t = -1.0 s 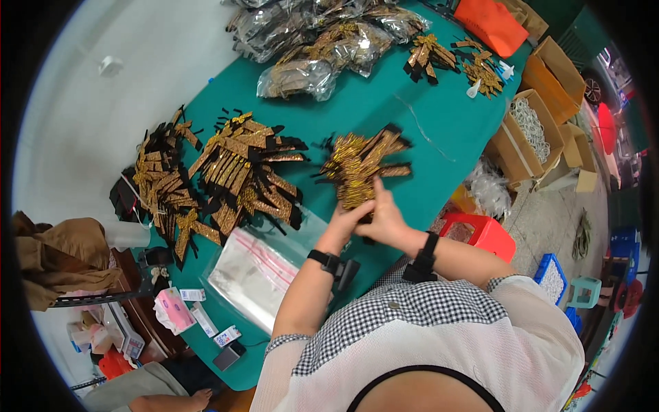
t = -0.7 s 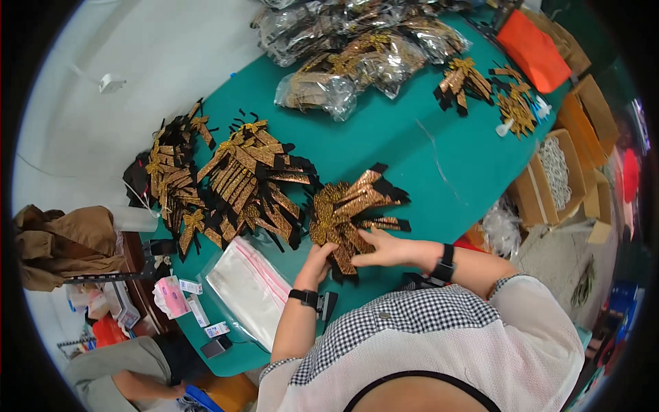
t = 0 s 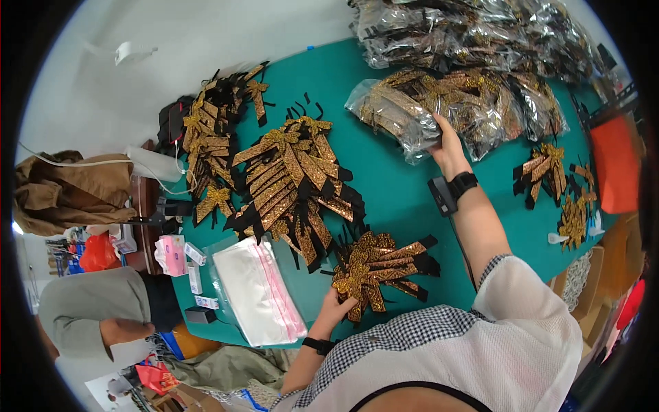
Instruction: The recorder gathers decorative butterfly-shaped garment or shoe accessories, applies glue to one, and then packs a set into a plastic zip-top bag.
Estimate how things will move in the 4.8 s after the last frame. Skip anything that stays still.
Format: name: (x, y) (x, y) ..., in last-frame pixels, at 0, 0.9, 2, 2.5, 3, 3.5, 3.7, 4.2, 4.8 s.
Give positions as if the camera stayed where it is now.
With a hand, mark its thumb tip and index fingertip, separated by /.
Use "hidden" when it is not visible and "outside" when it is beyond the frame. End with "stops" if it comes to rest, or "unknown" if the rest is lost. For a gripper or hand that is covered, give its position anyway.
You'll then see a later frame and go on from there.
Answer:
bunch of gold glitter butterfly bows: (373, 270) (382, 282) (361, 272) (374, 270) (382, 270) (377, 278) (361, 277) (347, 276) (341, 278)
clear plastic bag of gold bows: (393, 116) (320, 61) (306, 79) stops
clear plastic bag of gold bows: (479, 111) (479, 111) (464, 95) (461, 122) (293, 44) (325, 39) (307, 50) stops
left hand: (356, 299)/(349, 283) (362, 313)/(352, 296) (342, 301)/(336, 292) (355, 299)/(349, 285) (363, 304)/(353, 290) (337, 298)/(330, 288) (334, 305)/(329, 294) (345, 292)/(341, 283) (329, 286)/(327, 279)
right hand: (435, 114)/(430, 114) (341, 66)/(338, 67) (505, 107)/(488, 116) (489, 131)/(479, 126) (322, 33)/(316, 37) (337, 31)/(338, 44) (331, 44)/(330, 55) (554, 121)/(552, 132) (546, 101)/(539, 102)

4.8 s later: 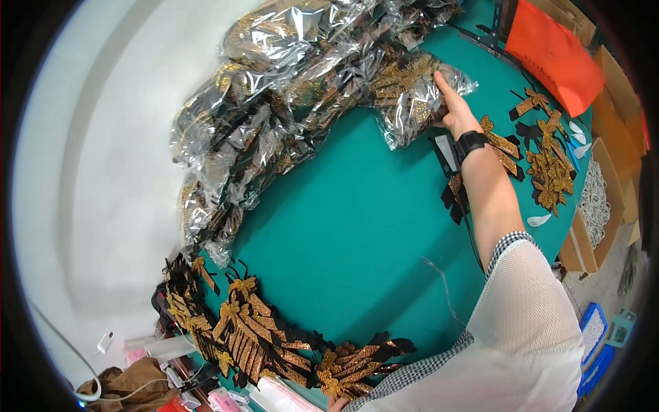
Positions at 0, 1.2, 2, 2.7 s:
bunch of gold glitter butterfly bows: (352, 368) (397, 328) (375, 348) (358, 356)
clear plastic bag of gold bows: (414, 95) (161, 220) (175, 218) hidden
left hand: (344, 380)/(342, 373) (390, 365)/(381, 360) (372, 382)/(367, 374) (356, 381)/(339, 369)
right hand: (434, 76)/(430, 81) (175, 183)/(181, 179) (185, 189)/(196, 181) (358, 300)/(361, 286)

